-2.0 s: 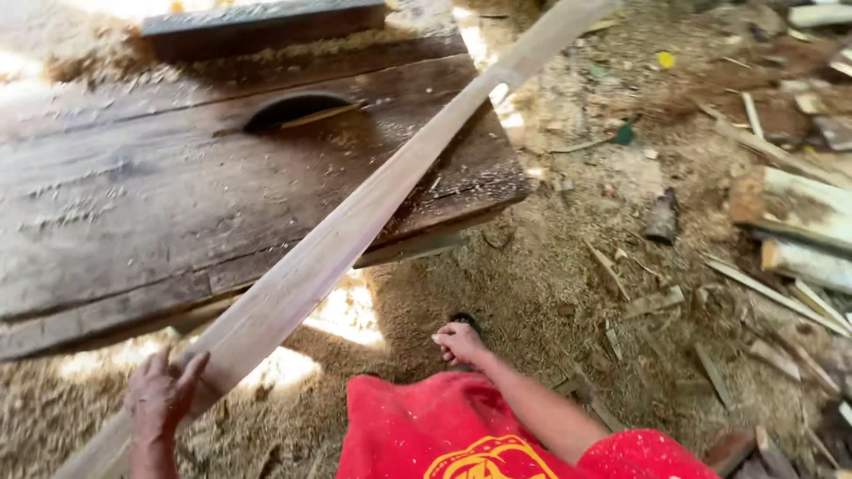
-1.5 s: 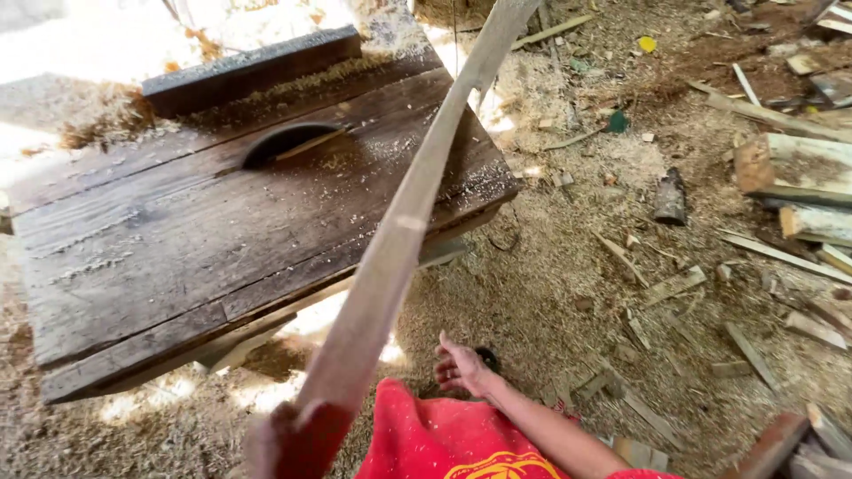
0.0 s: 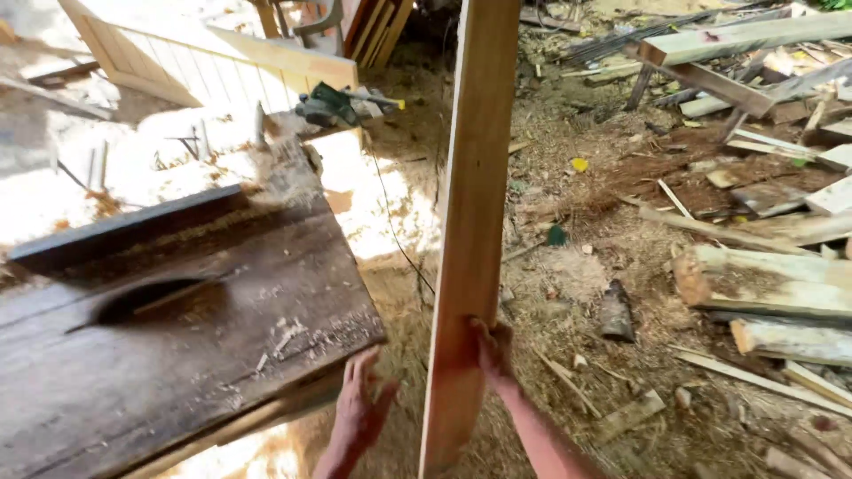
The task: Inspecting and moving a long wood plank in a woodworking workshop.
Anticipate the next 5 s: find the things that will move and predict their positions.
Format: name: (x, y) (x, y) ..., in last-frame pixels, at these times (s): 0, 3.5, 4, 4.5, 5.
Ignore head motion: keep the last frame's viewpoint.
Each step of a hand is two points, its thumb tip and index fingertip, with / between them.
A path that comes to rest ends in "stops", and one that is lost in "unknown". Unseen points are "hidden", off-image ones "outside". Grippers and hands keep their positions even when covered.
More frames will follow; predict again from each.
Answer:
long wooden plank: (477, 186) (389, 193) (387, 206) stops
left hand: (397, 381)/(375, 348) (444, 94)/(418, 128) (431, 118)/(404, 148) (419, 116)/(391, 147) (403, 118)/(369, 145)

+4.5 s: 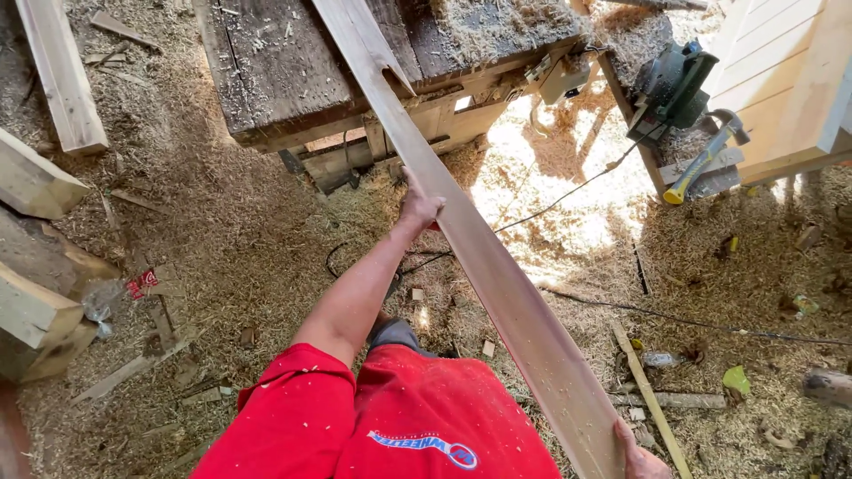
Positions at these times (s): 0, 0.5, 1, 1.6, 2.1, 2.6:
long wooden plank: (446, 200) (450, 197) (443, 177) (434, 164) (428, 141) (432, 148)
left hand: (441, 202)/(396, 165) (430, 179)/(384, 135) (424, 155)/(391, 111) (415, 143)/(378, 99) (406, 131)/(368, 97) (418, 126)/(376, 95)
right hand: (625, 464)/(620, 434) (605, 400)/(615, 436) (594, 377)/(592, 411) (587, 366)/(592, 404) (569, 336)/(572, 375) (549, 301)/(552, 345)

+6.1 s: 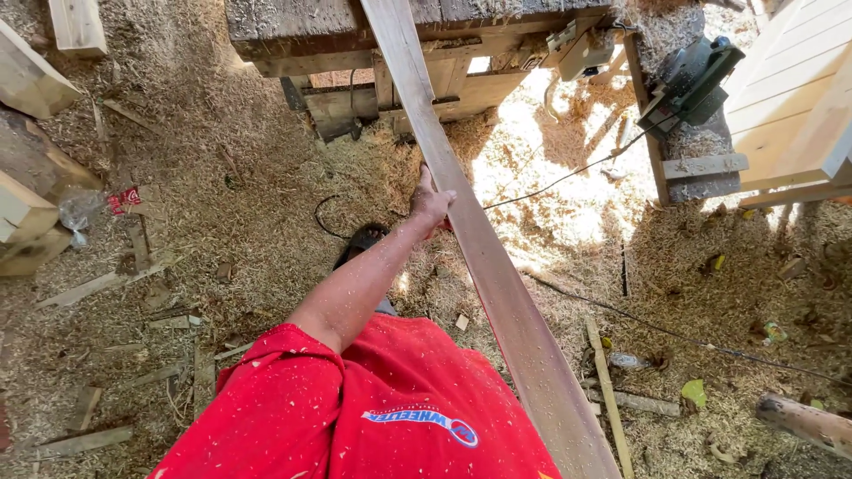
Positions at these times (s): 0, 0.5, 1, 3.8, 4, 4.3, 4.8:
long wooden plank: (457, 202) (455, 193) (452, 182) (469, 200) (461, 191) (465, 171) (468, 142)
left hand: (453, 194)/(421, 163) (446, 178)/(413, 145) (443, 153)/(416, 116) (460, 180)/(419, 137) (455, 168)/(414, 123) (455, 142)/(412, 98) (448, 100)/(409, 44)

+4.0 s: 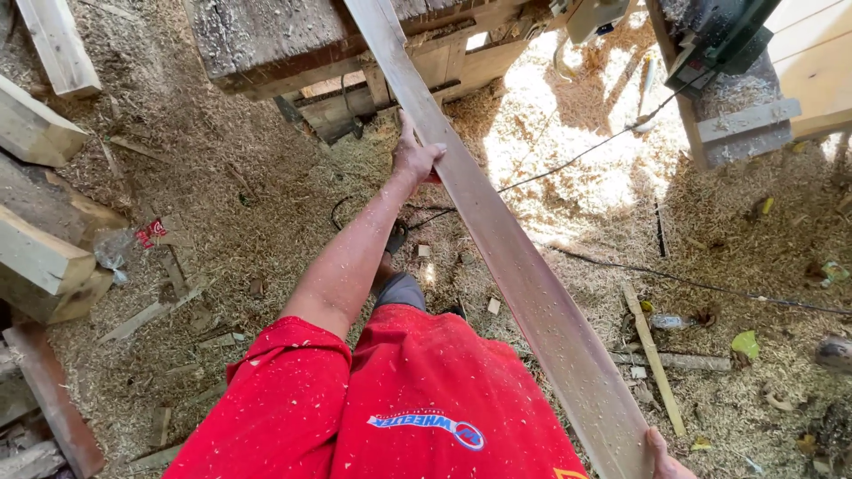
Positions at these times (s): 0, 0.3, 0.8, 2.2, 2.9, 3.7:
long wooden plank: (457, 170) (457, 149) (454, 118) (432, 181) (510, 250) (467, 250)
left hand: (444, 147)/(396, 106) (441, 120)/(391, 80) (428, 76)/(379, 23) (417, 168)/(408, 167) (453, 180)/(477, 182) (461, 239)/(464, 246)
right hand: (640, 452)/(648, 419) (639, 425)/(646, 409) (631, 370)/(625, 411) (615, 348)/(625, 370) outside outside

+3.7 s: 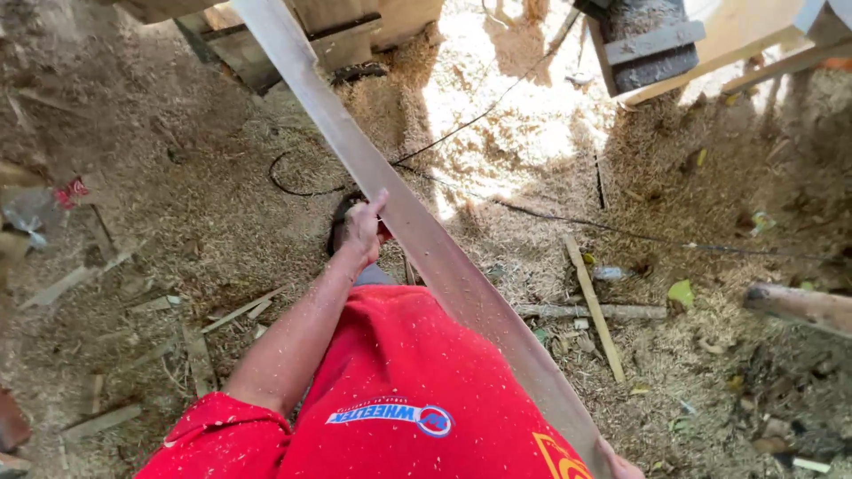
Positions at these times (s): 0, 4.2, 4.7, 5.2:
long wooden plank: (397, 206) (414, 150) (416, 154) (409, 145)
left hand: (382, 193)/(388, 201) (399, 140)/(345, 98) (393, 137)/(339, 93) (387, 127)/(332, 82)

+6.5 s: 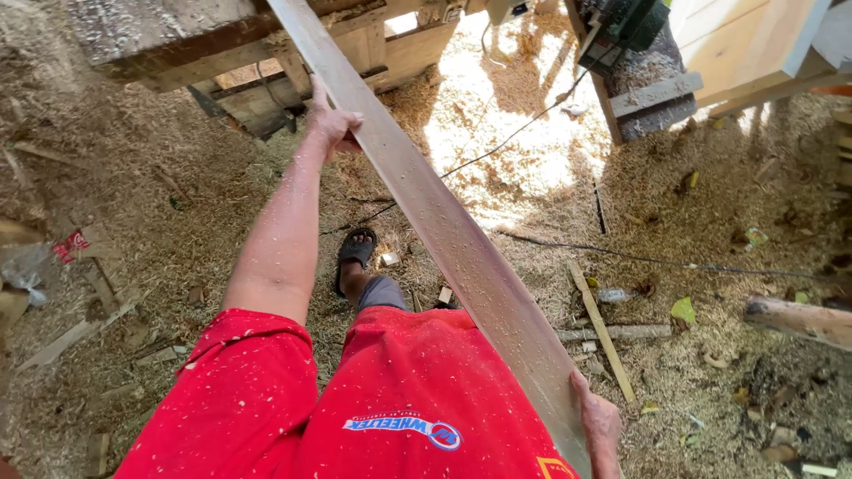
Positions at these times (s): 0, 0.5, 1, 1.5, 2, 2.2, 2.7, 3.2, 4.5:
long wooden plank: (383, 144) (379, 133) (378, 125) (389, 126) (406, 147) (419, 175) (417, 199) (410, 149) (404, 134)
left hand: (360, 116)/(304, 72) (351, 102)/(297, 57) (349, 93)/(295, 50) (354, 90)/(296, 49) (384, 124)/(330, 88) (395, 154)/(342, 117) (395, 182)/(344, 146) (384, 126)/(329, 91) (372, 106)/(314, 63)
right hand: (576, 375)/(582, 413) (571, 363)/(574, 402) (567, 360)/(571, 398) (582, 355)/(583, 391) (619, 371)/(628, 406) (623, 406)/(636, 430) (624, 420)/(641, 456) (625, 363)/(630, 397) (608, 356)/(618, 392)

